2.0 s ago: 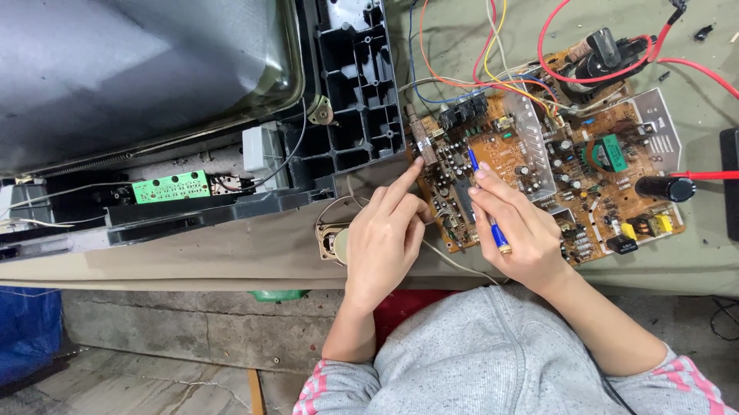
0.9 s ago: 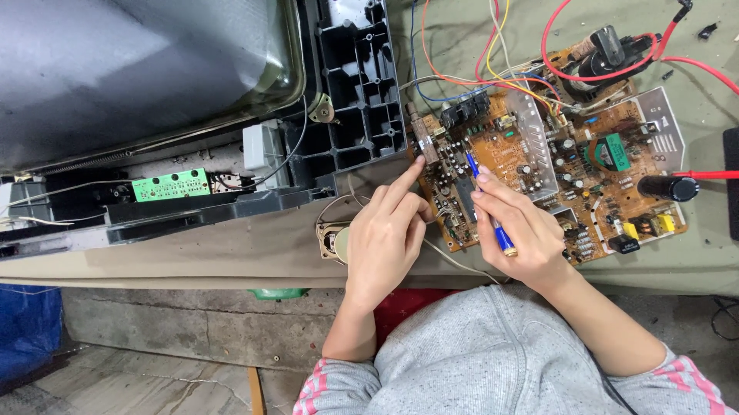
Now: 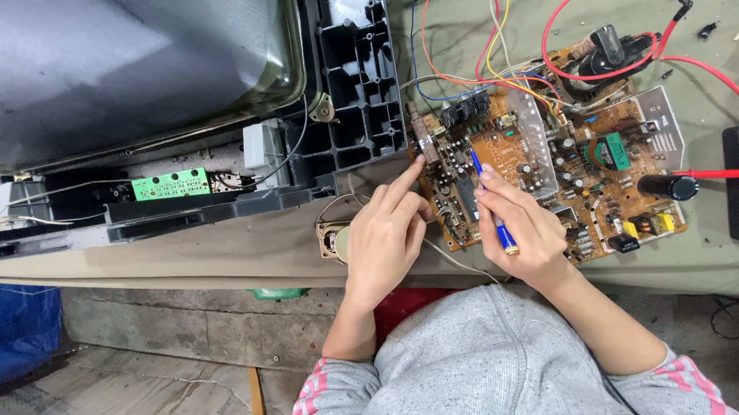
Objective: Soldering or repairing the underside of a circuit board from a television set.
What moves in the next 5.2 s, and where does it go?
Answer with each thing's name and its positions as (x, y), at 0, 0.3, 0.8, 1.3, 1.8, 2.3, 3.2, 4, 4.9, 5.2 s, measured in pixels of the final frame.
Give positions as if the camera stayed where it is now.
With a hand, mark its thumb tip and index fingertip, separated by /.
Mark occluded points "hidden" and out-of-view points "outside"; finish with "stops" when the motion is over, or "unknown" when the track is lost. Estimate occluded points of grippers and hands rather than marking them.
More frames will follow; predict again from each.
blue screwdriver: (491, 201) (491, 201) (492, 204) (494, 195) (489, 192) (489, 193) (489, 193) (492, 189) (576, 256) (613, 263)
right hand: (481, 200)/(475, 194) (479, 200)/(473, 195) (480, 201)/(476, 193) (484, 195)/(476, 184) (477, 197)/(469, 187) (480, 197)/(471, 189) (479, 198)/(469, 187) (483, 194)/(472, 184) (562, 270)/(559, 261) (596, 268)/(598, 261)

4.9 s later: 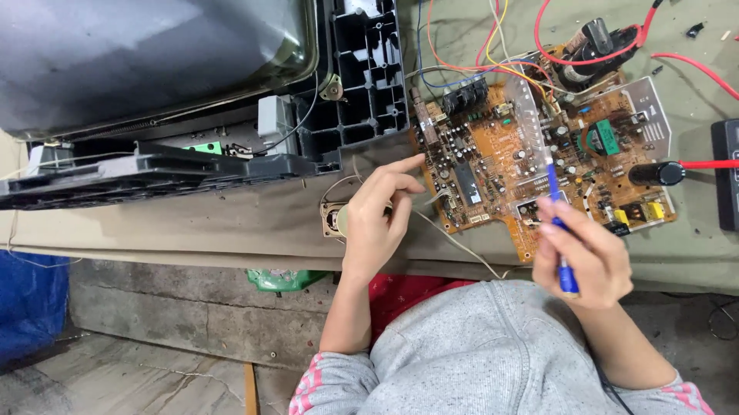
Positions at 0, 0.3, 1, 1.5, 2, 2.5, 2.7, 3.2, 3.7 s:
television main circuit board: (540, 156) (540, 156) (540, 159) (542, 158) (543, 158) (541, 154) (544, 153) (568, 144) (580, 130)
blue screwdriver: (559, 221) (593, 227) (613, 234) (642, 255) (611, 265) (597, 264) (587, 276) (606, 269) (626, 271)
small speaker with round magnet: (339, 219) (339, 219) (339, 219) (339, 219) (339, 219) (339, 219) (339, 219) (363, 223) (349, 279)
loose white wire: (460, 244) (460, 244) (460, 244) (463, 292) (404, 254) (419, 341) (418, 348) (421, 327) (421, 327)
left hand: (402, 190)/(415, 197) (404, 203)/(421, 211) (469, 264)/(470, 253) (459, 303)/(445, 294) (299, 265)/(293, 271) (358, 341)/(361, 327) (364, 341)/(363, 328) (380, 270)/(344, 216) (335, 319)/(326, 298)
right hand: (546, 236)/(544, 226) (577, 232)/(580, 226) (576, 242)/(576, 219) (548, 240)/(603, 234) (532, 271)/(576, 262) (531, 276)/(564, 265) (537, 283)/(556, 279) (568, 265)/(553, 258) (586, 231)/(586, 252)

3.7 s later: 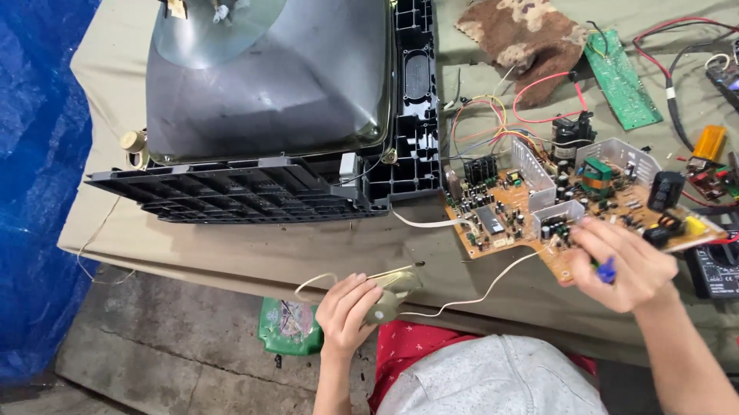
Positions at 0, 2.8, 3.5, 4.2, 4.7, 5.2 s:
television main circuit board: (572, 202) (536, 212) (516, 236) (541, 211) (561, 185) (550, 193)
blue screwdriver: (605, 270) (690, 198) (697, 211) (689, 206) (676, 203) (660, 211)
small speaker with round magnet: (388, 295) (603, 48) (553, 100) (563, 114) stops
left hand: (383, 305)/(378, 288) (587, 84)/(602, 19) (533, 115)/(570, 86) unknown
right hand: (574, 240)/(577, 260) (674, 193)/(673, 232) (672, 226)/(648, 231) (668, 199)/(661, 183) (653, 195)/(675, 172) (629, 213)/(646, 187)

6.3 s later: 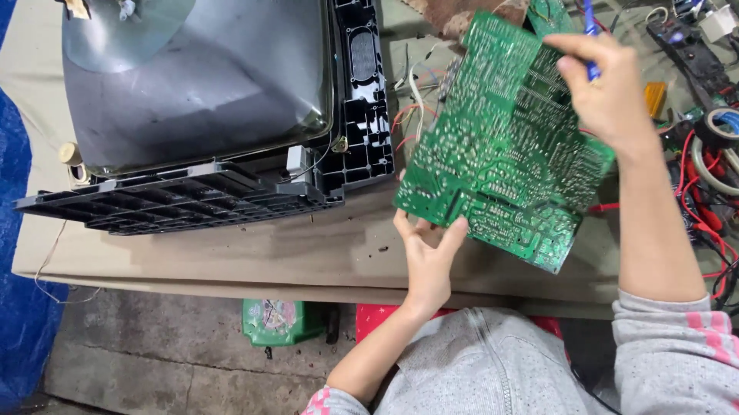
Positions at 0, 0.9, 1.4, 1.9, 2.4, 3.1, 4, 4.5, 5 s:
television main circuit board: (506, 144) (497, 173) (510, 159) (497, 160) (498, 161) (495, 153) stops
blue screwdriver: (591, 35) (626, 172) (632, 154) (608, 155) (713, 254) (654, 262) (489, 252) (477, 254) (470, 255)
left hand: (459, 222)/(419, 196) (425, 160)/(416, 133) (443, 134)/(411, 113) (439, 135)/(411, 122) (416, 147)/(394, 113) (441, 197)/(429, 166) (451, 240)/(412, 188) (444, 239)/(414, 193) (440, 239)/(413, 195)
right hand: (561, 63)/(544, 40) (598, 185)/(610, 151) (601, 168)/(616, 135) (585, 168)/(587, 137) (649, 244)/(692, 225) (616, 245)/(621, 259) (463, 235)/(473, 235) (459, 232)/(462, 237) (453, 234)/(460, 240)

